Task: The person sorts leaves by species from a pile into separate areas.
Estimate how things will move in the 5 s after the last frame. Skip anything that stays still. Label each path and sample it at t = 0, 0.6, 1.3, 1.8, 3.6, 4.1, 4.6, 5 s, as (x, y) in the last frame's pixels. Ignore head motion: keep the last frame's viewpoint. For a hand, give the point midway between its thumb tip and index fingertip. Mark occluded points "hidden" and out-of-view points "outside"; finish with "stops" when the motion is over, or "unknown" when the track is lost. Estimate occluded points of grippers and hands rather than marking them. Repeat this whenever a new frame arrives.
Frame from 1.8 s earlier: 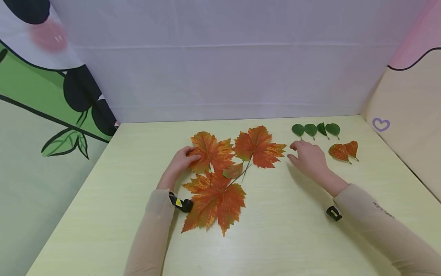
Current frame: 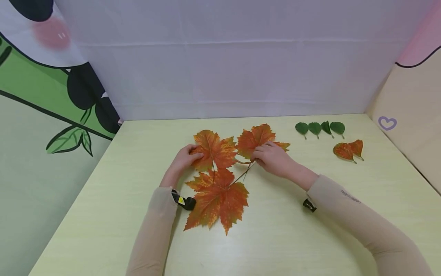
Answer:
small pointed orange leaf: (244, 162) (282, 152) (313, 148) (326, 152) (327, 156) stops
orange-yellow maple leaf: (214, 150) (214, 150) (214, 150) (213, 150) (173, 134) (164, 136) (156, 137) (155, 137)
left hand: (195, 149) (195, 150) (195, 149) (196, 149) (158, 130) unknown
right hand: (248, 160) (275, 154) (310, 157) (321, 159) (263, 152) (266, 150) stops

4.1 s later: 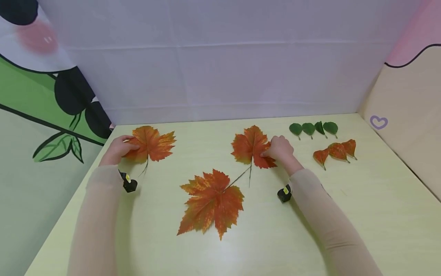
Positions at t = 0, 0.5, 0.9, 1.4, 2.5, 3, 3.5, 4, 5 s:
orange-yellow maple leaf: (158, 140) (150, 141) (148, 142) stops
large orange maple leaf: (213, 202) (213, 202) (213, 202) (213, 202) (214, 202) (218, 200) (206, 186) (200, 171) (192, 145)

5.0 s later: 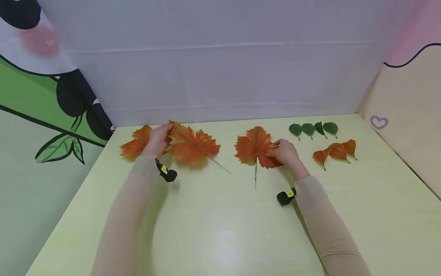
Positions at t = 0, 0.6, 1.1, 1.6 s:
left hand: (168, 124) (170, 124) (181, 149) (179, 149)

